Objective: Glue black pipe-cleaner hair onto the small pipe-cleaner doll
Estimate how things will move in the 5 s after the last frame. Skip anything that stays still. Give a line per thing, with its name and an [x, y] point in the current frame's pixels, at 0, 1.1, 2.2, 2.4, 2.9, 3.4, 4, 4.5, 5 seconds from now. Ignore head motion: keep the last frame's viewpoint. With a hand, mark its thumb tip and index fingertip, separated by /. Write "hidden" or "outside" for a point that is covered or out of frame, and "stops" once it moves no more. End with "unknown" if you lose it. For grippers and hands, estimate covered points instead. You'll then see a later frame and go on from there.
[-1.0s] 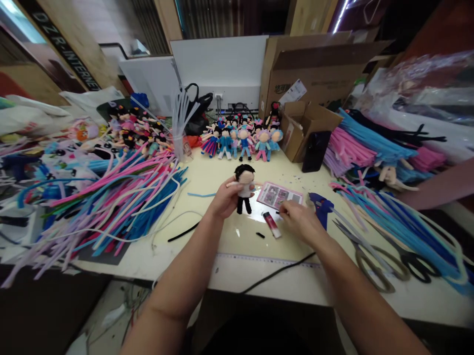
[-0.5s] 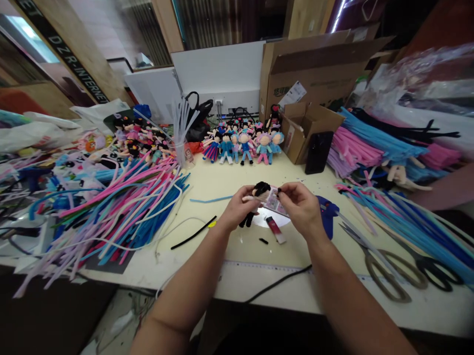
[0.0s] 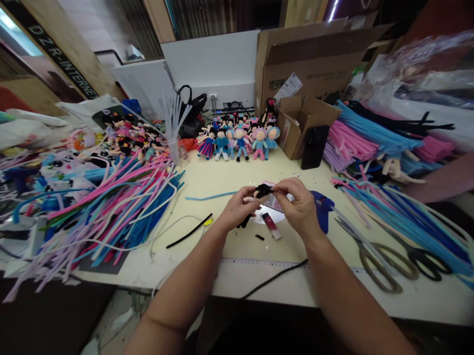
right hand: [277, 190]/[273, 192] [275, 190]/[269, 185] [265, 195]/[268, 188] [265, 194]/[268, 189] [266, 194]/[270, 185] [266, 194]/[268, 188] [270, 193]/[268, 185] [270, 193]/[266, 187] [275, 188]/[272, 184]

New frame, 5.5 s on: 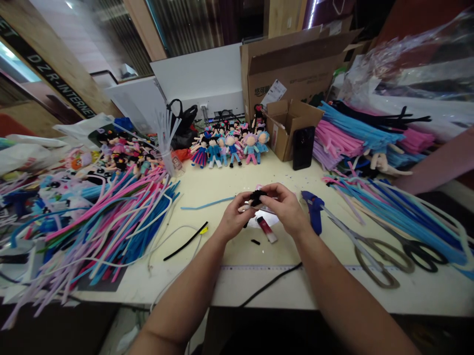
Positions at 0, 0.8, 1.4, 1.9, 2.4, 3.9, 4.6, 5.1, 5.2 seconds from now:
black-haired pipe-cleaner doll: [253, 204] [254, 203] [254, 205] [253, 207] [249, 207] [239, 201] [235, 202] [238, 200] [237, 199]
red lighter: [267, 230] [267, 230] [267, 230] [267, 230] [267, 230] [265, 228] [264, 196] [258, 200] [258, 200]
left hand: [256, 210]/[256, 196] [255, 212]/[255, 197] [256, 212]/[256, 198] [258, 212]/[255, 199] [255, 207]/[248, 190] [232, 198]/[234, 184] [234, 201]/[234, 188] [241, 201]/[232, 182] [242, 201]/[233, 183]
right hand: [260, 197]/[262, 192] [265, 193]/[262, 192] [263, 196]/[264, 194] [262, 195]/[264, 194] [259, 196]/[260, 189] [266, 231]/[269, 222] [264, 204]/[263, 201] [254, 203]/[254, 201] [253, 203]/[254, 202]

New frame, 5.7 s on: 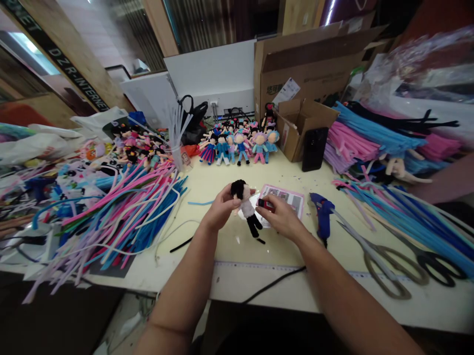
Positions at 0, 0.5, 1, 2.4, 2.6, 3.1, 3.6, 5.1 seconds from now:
left hand: [243, 201]/[245, 187] [246, 200]/[249, 190] [255, 201]/[247, 186] [260, 206]/[251, 190] stops

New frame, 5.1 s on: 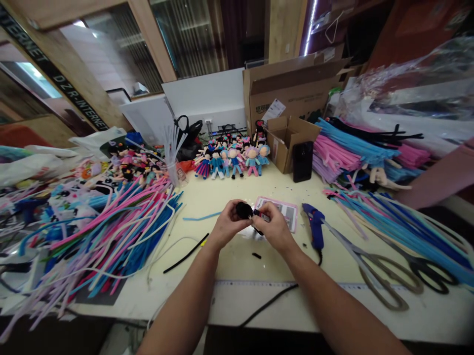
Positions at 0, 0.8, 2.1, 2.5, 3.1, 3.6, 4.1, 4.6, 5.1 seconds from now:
black-haired pipe-cleaner doll: [245, 215] [240, 216] [239, 214] [241, 214] [249, 213] [250, 219] stops
red lighter: [261, 215] hidden hidden hidden hidden hidden [272, 202] stops
left hand: [254, 221]/[245, 205] [238, 217]/[236, 200] [240, 211]/[239, 203] [245, 215]/[245, 203] [250, 219]/[251, 205] [251, 220]/[251, 202] [250, 217]/[249, 208] [247, 218]/[249, 210] [245, 218]/[250, 211]
right hand: [253, 217]/[259, 215] [267, 215]/[267, 212] [264, 229]/[263, 229] [267, 208]/[264, 204] [256, 215]/[258, 206] [255, 213]/[257, 201] [253, 218]/[253, 200] stops

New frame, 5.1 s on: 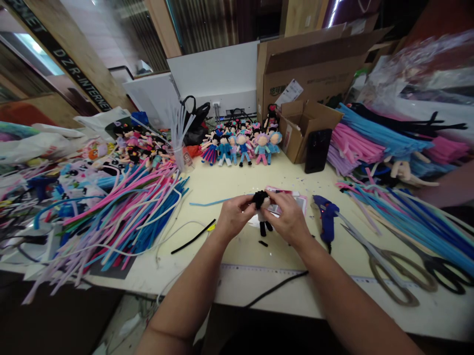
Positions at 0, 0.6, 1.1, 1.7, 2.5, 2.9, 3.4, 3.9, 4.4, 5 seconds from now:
left hand: [254, 206]/[259, 199] [256, 206]/[259, 197] [262, 208]/[259, 196] [259, 210]/[262, 195] [262, 210]/[261, 193] [260, 208]/[260, 194] [262, 206]/[258, 193] [261, 205]/[256, 192] stops
right hand: [263, 206]/[263, 192] [263, 205]/[264, 192] [263, 205]/[266, 194] [271, 199]/[268, 193] [271, 200]/[271, 196] [273, 196]/[271, 192] [270, 203]/[267, 191] [266, 204]/[264, 194] [262, 207]/[264, 192] [265, 208]/[268, 187]

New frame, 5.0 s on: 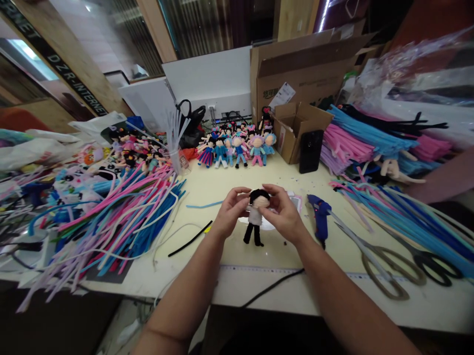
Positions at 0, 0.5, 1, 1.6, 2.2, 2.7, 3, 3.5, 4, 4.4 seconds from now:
black-haired pipe-cleaner doll: [256, 216] [254, 220] [257, 218] [256, 218] [255, 203] [258, 202] [259, 206] [253, 202] [243, 197] [235, 191]
left hand: [250, 200]/[248, 192] [251, 201]/[248, 198] [254, 205]/[253, 196] [256, 212]/[255, 198] [258, 209]/[258, 198] [254, 211]/[259, 190] [260, 215]/[261, 193] [255, 209]/[252, 191] [247, 199]/[243, 187] [234, 192]/[237, 185]
right hand: [260, 208]/[262, 187] [258, 214]/[257, 194] [262, 210]/[264, 193] [259, 210]/[262, 195] [263, 204]/[266, 188] [268, 196]/[269, 190] [271, 194]/[272, 189] [273, 193]/[272, 187] [272, 199]/[268, 194] [262, 240]/[262, 238]

